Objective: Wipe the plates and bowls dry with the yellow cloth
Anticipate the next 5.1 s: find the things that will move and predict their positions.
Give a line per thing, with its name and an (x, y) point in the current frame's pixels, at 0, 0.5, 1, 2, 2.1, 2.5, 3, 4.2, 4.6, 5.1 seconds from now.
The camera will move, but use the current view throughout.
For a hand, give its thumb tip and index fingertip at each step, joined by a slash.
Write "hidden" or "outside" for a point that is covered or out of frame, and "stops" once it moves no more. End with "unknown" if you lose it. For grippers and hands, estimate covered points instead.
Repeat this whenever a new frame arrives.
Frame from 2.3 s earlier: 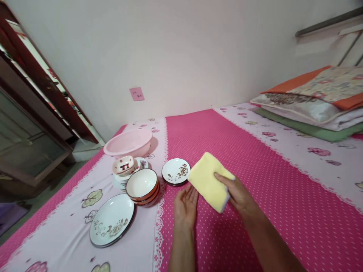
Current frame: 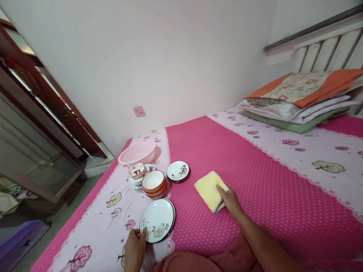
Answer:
yellow cloth: (212, 190) (211, 190) (211, 190) (215, 175) (212, 168) (176, 179) (184, 180) (189, 181) (190, 174) (206, 177)
white floral plate with dark rim: (157, 220) (152, 224) (162, 217) (184, 182) (183, 183) (184, 181) (186, 179) (179, 182) (189, 191) (185, 184)
white floral plate with dark rim: (159, 221) (157, 213) stops
left hand: (146, 226)/(141, 233) (142, 226)/(135, 235) (155, 216)/(158, 216) (173, 183)/(173, 177) (173, 183)/(173, 178) (167, 182)/(176, 174) (170, 185)/(176, 176) (165, 186)/(171, 177) (177, 183)/(182, 175) (170, 184)/(176, 175)
right hand: (216, 186)/(216, 187) (216, 185)/(215, 186) (215, 184)/(215, 184) (215, 168)/(222, 167) (211, 161)/(217, 160) (182, 178)/(181, 171) (176, 194)/(173, 179) (185, 193)/(175, 189) (185, 184)/(177, 179) (199, 184)/(192, 185)

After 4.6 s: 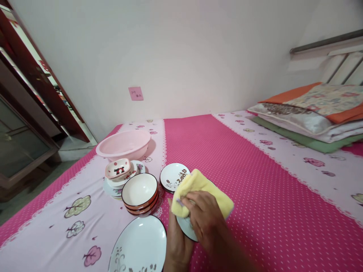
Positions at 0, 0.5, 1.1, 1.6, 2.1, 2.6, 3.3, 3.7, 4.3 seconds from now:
yellow cloth: (200, 193) (222, 198) (201, 196) (225, 202) (204, 196) (212, 173) (214, 203) (220, 197) (218, 201)
white floral plate with dark rim: (192, 215) (187, 203) (203, 208) (189, 203) (201, 210) (208, 218) (218, 239) (206, 222) (194, 206)
left hand: (175, 199)/(184, 189) (165, 199)/(175, 186) (178, 202)/(185, 194) (163, 200)/(174, 187) (174, 201)/(187, 197) (196, 207)/(200, 198) (200, 218)/(204, 210) (188, 206)/(191, 201) (178, 200)/(176, 192)
right hand: (191, 208)/(179, 198) (209, 207)/(199, 208) (193, 207)/(182, 207) (214, 212)/(202, 213) (196, 203)/(187, 206) (226, 186)/(215, 180) (211, 210)/(206, 201) (207, 194)/(205, 187) (206, 182)/(203, 184)

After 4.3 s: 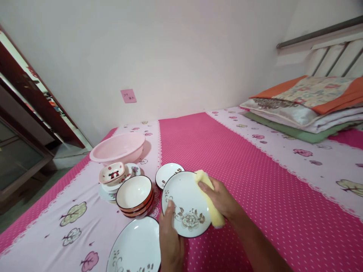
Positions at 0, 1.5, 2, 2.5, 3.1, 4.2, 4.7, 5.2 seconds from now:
yellow cloth: (210, 198) (207, 202) (193, 205) (203, 197) (192, 205) (230, 185) (225, 184) (222, 186)
white floral plate with dark rim: (188, 204) (193, 233) (166, 205) (182, 212) (166, 203) (204, 199) (180, 184) (175, 182)
left hand: (172, 200)/(171, 191) (174, 200)/(175, 214) (138, 207)/(144, 201) (160, 195)/(164, 189) (139, 209)/(147, 199) (187, 201)/(188, 207) (174, 195)/(172, 195) (170, 194)/(170, 194)
right hand: (198, 180)/(196, 182) (196, 199)/(188, 191) (189, 184)/(183, 185) (193, 185)/(188, 182) (188, 186)/(181, 189) (222, 172)/(221, 174) (223, 171)/(223, 173) (218, 174)/(218, 175)

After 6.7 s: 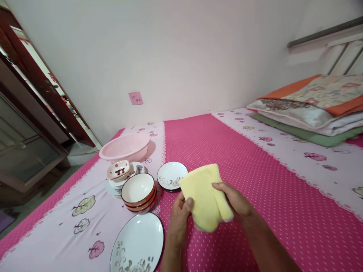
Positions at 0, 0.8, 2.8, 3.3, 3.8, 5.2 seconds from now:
yellow cloth: (205, 196) (210, 236) (215, 239) hidden hidden (174, 209)
white floral plate with dark rim: (137, 245) (137, 245) (192, 199) (182, 197) (178, 190) (173, 191)
right hand: (211, 182)/(203, 184) (212, 225)/(206, 217) (220, 218)/(211, 219) unknown

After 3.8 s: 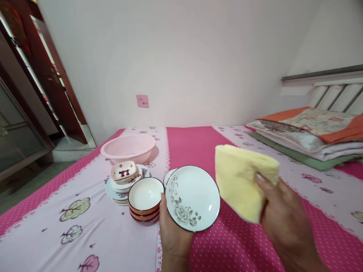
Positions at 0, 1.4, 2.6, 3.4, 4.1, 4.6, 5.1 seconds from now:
yellow cloth: hidden (197, 218) (204, 193) (200, 211) (234, 209) (233, 189) (218, 193)
white floral plate with dark rim: (192, 198) (188, 199) (207, 209) (176, 203) (196, 197) (194, 201) (189, 198)
left hand: (165, 194)/(174, 182) (162, 198)/(180, 188) (175, 196)/(187, 184) (148, 197)/(164, 181) (192, 207)/(174, 184) (200, 203)/(180, 184) (207, 214)/(197, 192)

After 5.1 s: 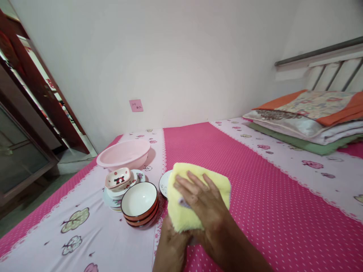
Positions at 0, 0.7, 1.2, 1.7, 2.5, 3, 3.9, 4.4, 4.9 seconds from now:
yellow cloth: (197, 195) (197, 188) (180, 219) (211, 194) (185, 208) (205, 195) (235, 199) (185, 227) (191, 208)
white floral plate with dark rim: (176, 201) (169, 198) (165, 200) (200, 221) (170, 199) (196, 223) (196, 197) (178, 208) (197, 205)
left hand: (191, 216)/(184, 194) (138, 204)/(148, 185) (130, 215)/(151, 193) (176, 206)/(187, 189) (139, 209)/(159, 187) (181, 202)/(186, 184) (169, 196)/(172, 185) (158, 199)/(181, 188) (160, 205)/(177, 187)
right hand: (181, 224)/(175, 186) (190, 209)/(187, 177) (160, 245)/(152, 220) (195, 218)/(187, 184) (167, 235)/(159, 204) (187, 223)/(180, 186) (221, 178)/(215, 171) (175, 240)/(165, 230) (190, 217)/(169, 199)

